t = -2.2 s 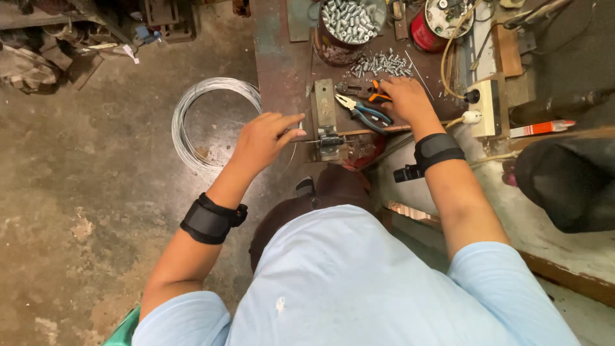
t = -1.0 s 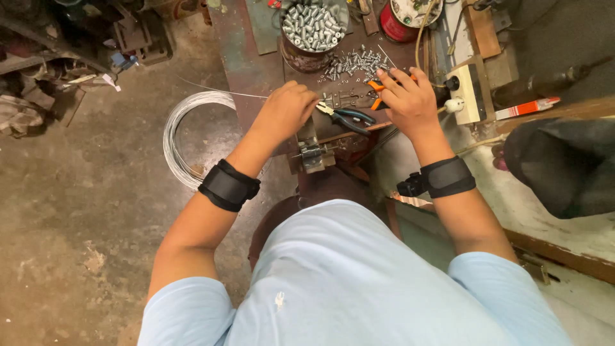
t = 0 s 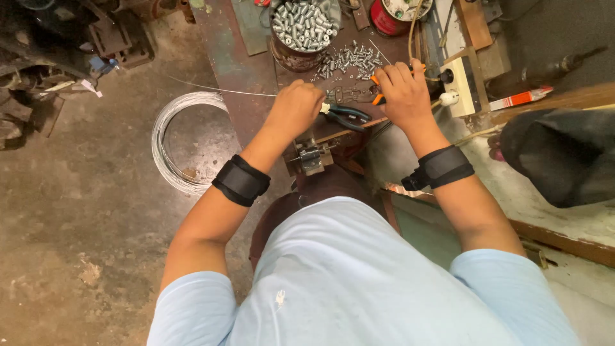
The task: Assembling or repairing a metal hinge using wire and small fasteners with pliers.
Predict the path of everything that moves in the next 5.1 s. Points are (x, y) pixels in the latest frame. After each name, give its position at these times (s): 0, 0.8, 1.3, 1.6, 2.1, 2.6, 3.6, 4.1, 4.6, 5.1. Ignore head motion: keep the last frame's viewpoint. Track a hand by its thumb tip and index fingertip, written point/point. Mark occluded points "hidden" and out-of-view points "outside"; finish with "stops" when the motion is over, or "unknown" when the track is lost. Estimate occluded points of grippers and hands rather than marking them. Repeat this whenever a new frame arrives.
thin length of wire: (248, 93) (251, 90) (278, 184) (280, 189) (280, 180) (276, 191) (247, 223) (281, 215) (271, 207) (271, 205)
metal crank handle of the winding jig: (332, 155) (332, 155) (332, 155) (332, 155) (332, 155) (332, 155) (332, 155) (326, 151) (322, 129) (321, 132)
left hand: (322, 101)/(317, 102) (317, 86)/(314, 87) (284, 139)/(280, 137) (285, 151)/(280, 150) (284, 152)/(280, 150) (288, 160)/(284, 159) (300, 167)/(293, 164) (296, 164)/(296, 164) stops
right hand: (382, 102)/(378, 67) (383, 92)/(389, 85) (365, 103)/(388, 89) (363, 108)/(368, 97) (360, 124)/(362, 122) (358, 98)/(363, 93) (364, 110)/(367, 107) (328, 153)/(328, 149) (319, 121)/(319, 115) (321, 120)/(322, 117)

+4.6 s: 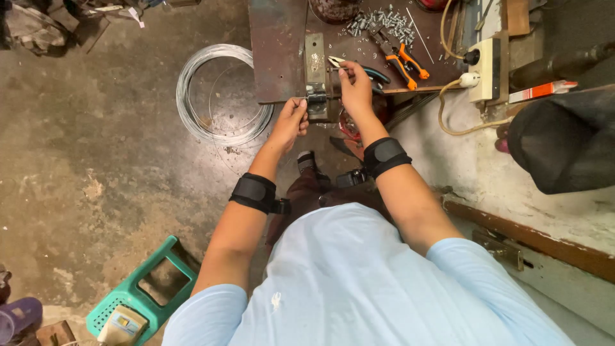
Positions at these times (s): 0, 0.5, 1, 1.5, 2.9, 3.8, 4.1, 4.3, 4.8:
thin length of wire: (271, 144) (272, 142) (271, 145) (271, 150) (278, 145) (277, 147) (276, 146) (278, 145) (288, 145)
metal crank handle of the winding jig: (338, 83) (337, 85) (337, 89) (338, 114) (336, 120) (334, 122) (334, 118) (336, 96) (334, 117)
left hand: (304, 104)/(305, 109) (307, 105)/(309, 109) (308, 109)/(310, 117) (308, 111)/(313, 114) (308, 111)/(308, 121) (304, 113)/(307, 109) stops
right hand: (338, 73)/(339, 68) (340, 72)/(342, 70) (340, 81)/(342, 79) (341, 119)/(343, 118) (345, 133)/(342, 125) (342, 136)/(341, 135) (345, 129)/(342, 129) (344, 93)/(343, 86) (341, 130)/(338, 118)

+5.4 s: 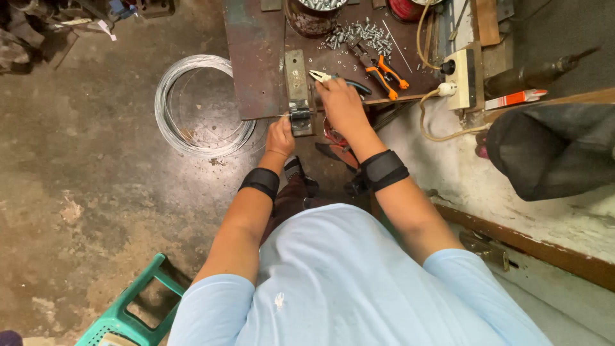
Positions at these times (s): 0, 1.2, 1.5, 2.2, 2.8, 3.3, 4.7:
metal crank handle of the winding jig: (315, 96) (315, 85) (319, 129) (318, 129) (317, 128) (317, 96) (320, 135)
right hand: (325, 99)/(318, 89) (324, 79)/(319, 68) (331, 146)/(326, 133) (333, 153)/(332, 139) (329, 136)/(326, 127) (332, 105)/(318, 85) (327, 148)/(328, 144)

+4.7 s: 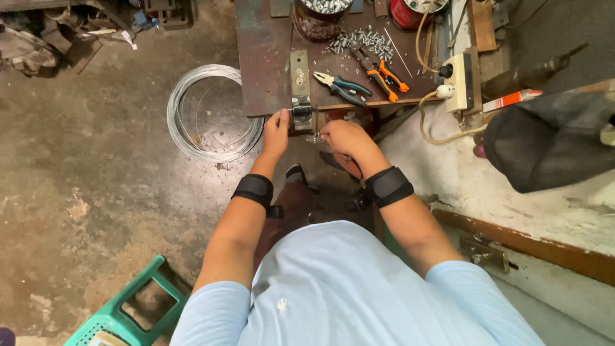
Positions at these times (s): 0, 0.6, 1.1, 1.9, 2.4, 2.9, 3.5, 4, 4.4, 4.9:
thin length of wire: (261, 149) (261, 148) (263, 142) (264, 132) (261, 134) (259, 134) (257, 131) (252, 132) (265, 106) (262, 116)
metal crank handle of the winding jig: (317, 126) (317, 124) (316, 119) (316, 115) (314, 96) (307, 78) (311, 114) (313, 111) (310, 109) (307, 87)
right hand: (323, 138)/(324, 136) (322, 134)/(324, 137) (320, 132)/(322, 140) (321, 128)/(323, 138) (323, 103)/(320, 106) (313, 71)/(312, 64) (325, 128)/(320, 124) (324, 127)/(320, 124) (323, 122)/(318, 121) (323, 84)/(319, 82)

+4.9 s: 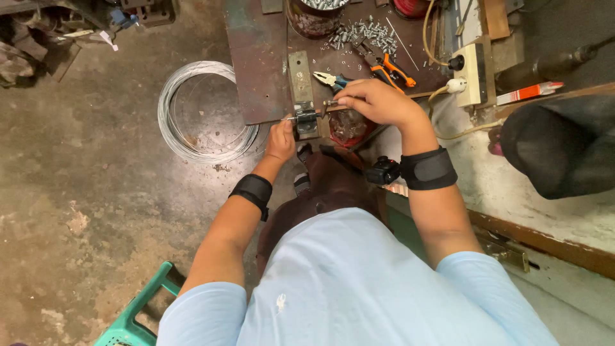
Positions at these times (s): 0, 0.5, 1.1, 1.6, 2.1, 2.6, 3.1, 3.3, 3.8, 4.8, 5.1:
thin length of wire: (271, 129) (266, 153) (268, 142) (268, 141) (268, 138) (270, 143) (271, 140) (271, 143) stops
metal crank handle of the winding jig: (325, 108) (318, 96) (322, 106) (323, 134) (318, 89) (325, 133) (323, 93) (326, 128) (322, 93) (328, 115) (323, 115)
left hand: (289, 121)/(292, 117) (290, 121)/(294, 112) (290, 120)/(298, 112) (290, 121)/(300, 112) (290, 120)/(295, 110) (292, 120)/(298, 111) (293, 120)/(295, 111) (294, 121)/(296, 111) (292, 120)/(296, 111) (292, 121)/(300, 108) (291, 118)/(298, 105)
right hand: (342, 105)/(337, 101) (327, 90)/(322, 84) (335, 108)/(330, 100) (341, 154)/(331, 144) (338, 83)/(324, 70) (340, 152)/(335, 148) (332, 87)/(327, 80) (338, 140)/(337, 135) (334, 96)/(321, 82) (341, 119)/(333, 112) (328, 118)/(324, 114)

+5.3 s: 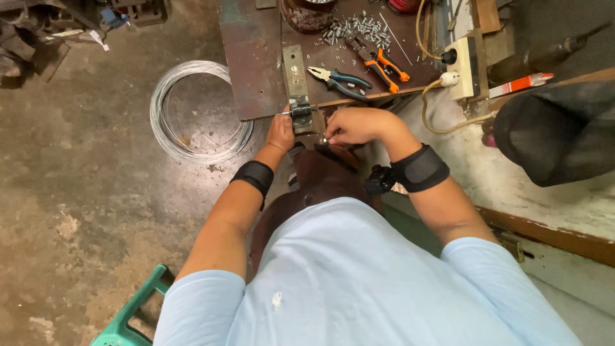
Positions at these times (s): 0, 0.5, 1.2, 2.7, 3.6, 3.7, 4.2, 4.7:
metal crank handle of the winding jig: (323, 128) (313, 90) (323, 117) (322, 116) (321, 130) (322, 130) (318, 93) (321, 112)
left hand: (288, 115)/(296, 101) (287, 115)/(297, 104) (287, 116)/(298, 107) (290, 116)/(292, 122) (291, 121)/(293, 128) (292, 121)/(295, 127) (290, 118)/(296, 121) (290, 117)/(300, 117)
right hand: (334, 143)/(329, 139) (321, 88)/(315, 77) (333, 130)/(329, 121) (327, 128)/(327, 123) (331, 146)/(330, 141) (333, 148)/(331, 141) (327, 91)/(323, 81) (327, 126)/(323, 112)

